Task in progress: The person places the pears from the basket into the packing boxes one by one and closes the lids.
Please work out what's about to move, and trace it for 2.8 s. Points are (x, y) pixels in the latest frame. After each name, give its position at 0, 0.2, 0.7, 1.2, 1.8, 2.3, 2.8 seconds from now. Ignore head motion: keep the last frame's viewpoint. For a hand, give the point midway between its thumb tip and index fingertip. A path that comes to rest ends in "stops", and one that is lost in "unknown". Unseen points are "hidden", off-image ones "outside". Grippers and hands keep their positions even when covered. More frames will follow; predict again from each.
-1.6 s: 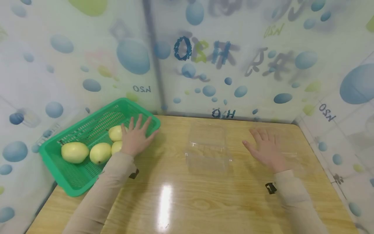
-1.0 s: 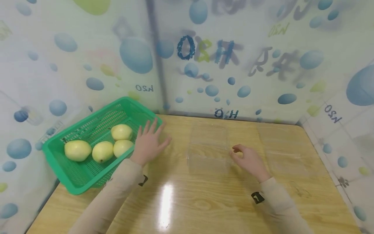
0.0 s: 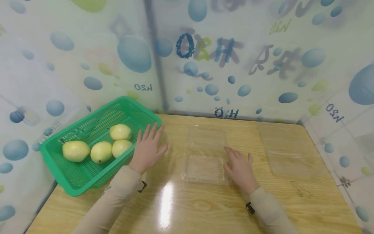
left hand: (162, 133) (162, 133) (161, 133) (157, 136) (146, 136) (134, 134) (126, 134)

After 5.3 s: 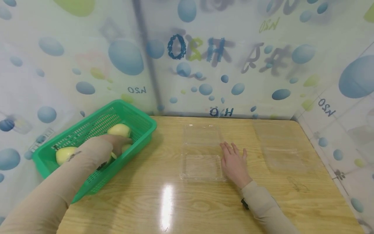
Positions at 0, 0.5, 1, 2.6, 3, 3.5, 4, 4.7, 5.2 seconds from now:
pale yellow pear: hidden hidden (120, 146) (117, 139) (124, 137) (137, 137) (147, 142) (165, 151) (182, 159)

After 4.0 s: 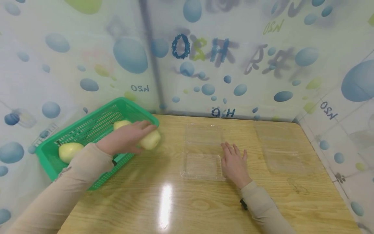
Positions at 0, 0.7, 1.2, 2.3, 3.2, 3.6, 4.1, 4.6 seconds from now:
pale yellow pear: (150, 139) (167, 150) (183, 157) (206, 167) (211, 167) stops
left hand: (146, 139) (164, 150) (180, 158) (205, 168) (208, 168) (206, 162) (190, 155) (184, 152)

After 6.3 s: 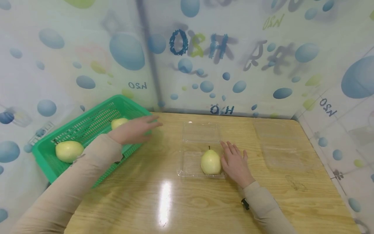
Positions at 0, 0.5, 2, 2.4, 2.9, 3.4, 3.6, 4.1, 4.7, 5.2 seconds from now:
left hand: (154, 130) (143, 123) (123, 125) (123, 125) (124, 126) (123, 128) (123, 128) (122, 129) (122, 128) (123, 125)

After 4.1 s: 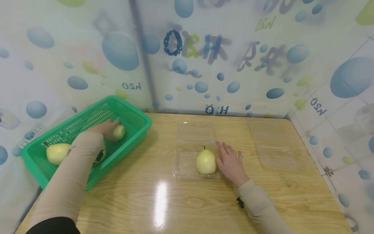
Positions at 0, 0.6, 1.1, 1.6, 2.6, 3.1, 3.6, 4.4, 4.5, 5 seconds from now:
pale yellow pear: (117, 132) (117, 129) (119, 126) (121, 125) (138, 129) (144, 132) (150, 136) (162, 145) (164, 146) (175, 151)
left hand: (116, 131) (116, 129) (117, 127) (120, 126) (135, 131) (141, 133) (149, 137) (160, 146) (162, 148) (173, 153)

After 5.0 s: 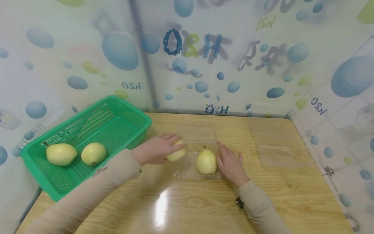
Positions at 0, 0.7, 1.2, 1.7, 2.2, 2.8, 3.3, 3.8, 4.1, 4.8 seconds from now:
pale yellow pear: (175, 151) (184, 159) (187, 163) stops
left hand: (173, 152) (182, 157) (185, 167) (185, 170) (186, 172) (187, 167) (190, 163) (188, 157) (185, 151) (178, 141)

